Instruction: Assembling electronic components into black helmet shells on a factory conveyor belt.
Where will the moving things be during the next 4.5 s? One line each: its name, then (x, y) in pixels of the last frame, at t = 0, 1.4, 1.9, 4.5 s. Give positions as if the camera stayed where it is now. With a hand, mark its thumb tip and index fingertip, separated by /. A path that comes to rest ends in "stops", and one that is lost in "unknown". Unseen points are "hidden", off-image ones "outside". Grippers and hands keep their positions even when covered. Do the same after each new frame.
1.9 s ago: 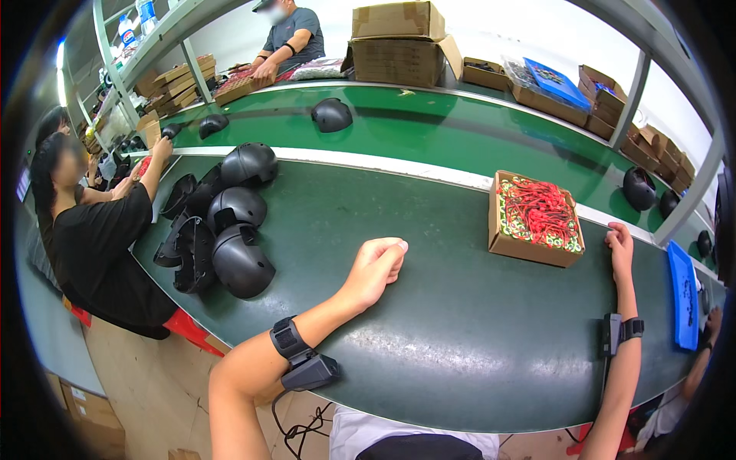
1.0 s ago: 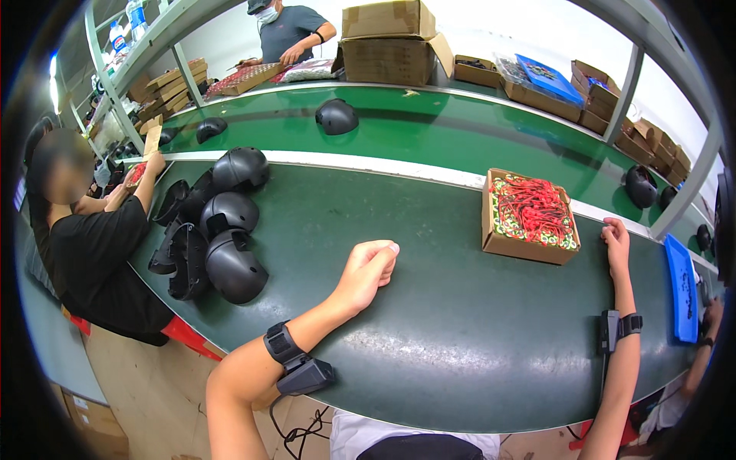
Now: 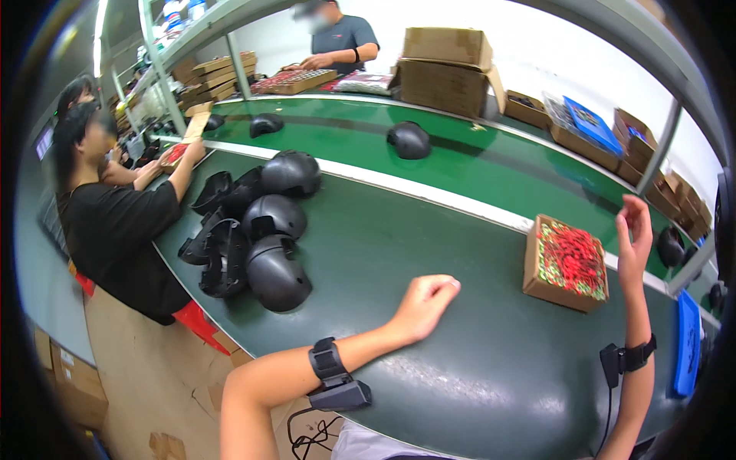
black helmet shell: (408, 140) (403, 171) (367, 230) (364, 231)
left hand: (457, 281)/(442, 301) (478, 285)/(469, 304) (475, 292)/(459, 305) (458, 287)/(445, 301)
right hand: (621, 216)/(624, 200) (401, 187)/(425, 150) (380, 230)/(389, 198) (383, 235)/(389, 221)

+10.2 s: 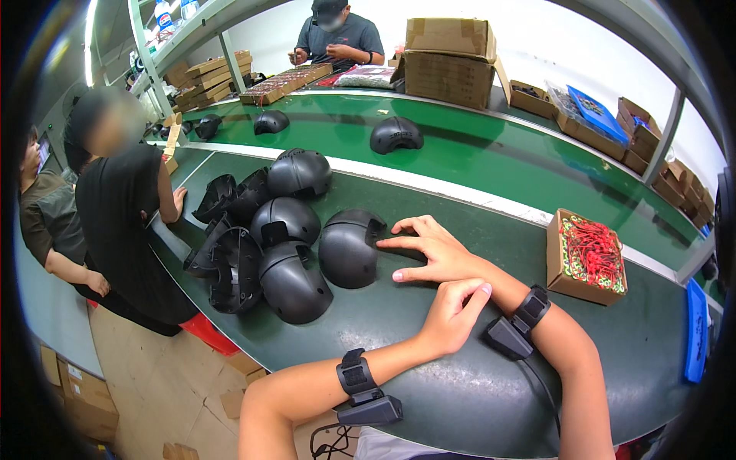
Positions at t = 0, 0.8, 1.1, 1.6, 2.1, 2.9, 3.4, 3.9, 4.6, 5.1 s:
black helmet shell: (396, 135) (396, 135) (396, 135) (396, 135) (396, 135) (443, 146) (444, 156) (413, 229) stops
left hand: (490, 287)/(480, 303) (489, 288)/(480, 304) (489, 289)/(481, 304) (489, 289)/(482, 303) (489, 289)/(481, 305) (485, 273)/(468, 292) (487, 269)/(473, 285) (482, 265)/(467, 286) (464, 261)/(452, 284) (463, 259)/(450, 282)

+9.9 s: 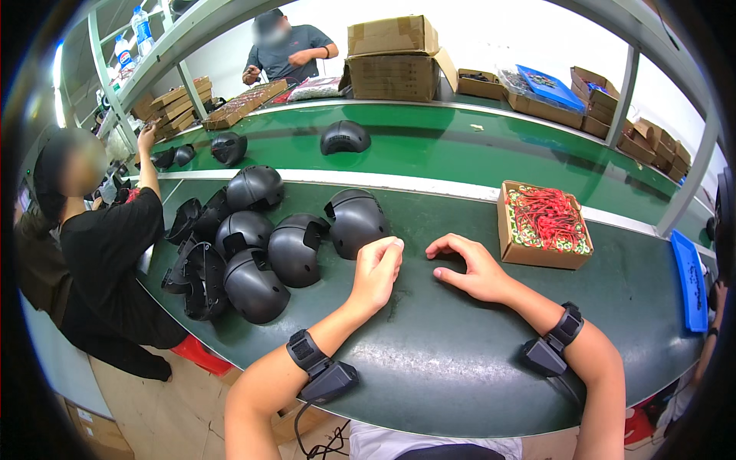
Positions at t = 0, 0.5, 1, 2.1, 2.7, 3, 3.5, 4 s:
black helmet shell: (345, 137) (345, 137) (345, 137) (371, 146) (309, 189) (305, 172) stops
left hand: (401, 239)/(392, 264) (401, 239)/(393, 265) (416, 243)/(410, 266) (432, 246)/(421, 264) (418, 243)/(411, 262) (402, 236)/(399, 255) (376, 220)/(373, 242) (417, 246)/(417, 255)

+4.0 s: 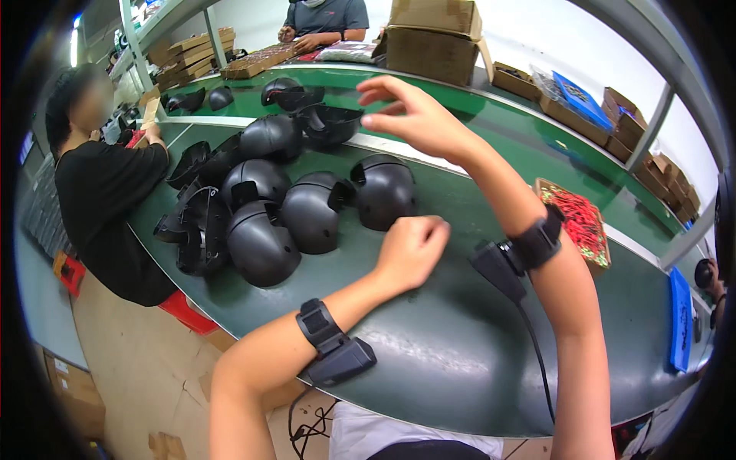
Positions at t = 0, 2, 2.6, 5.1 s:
left hand: (442, 225)/(439, 235) (377, 164)/(362, 180) (380, 166)/(365, 179) outside
right hand: (366, 128)/(362, 94) (616, 351)/(623, 335) (615, 350)/(621, 334) unknown

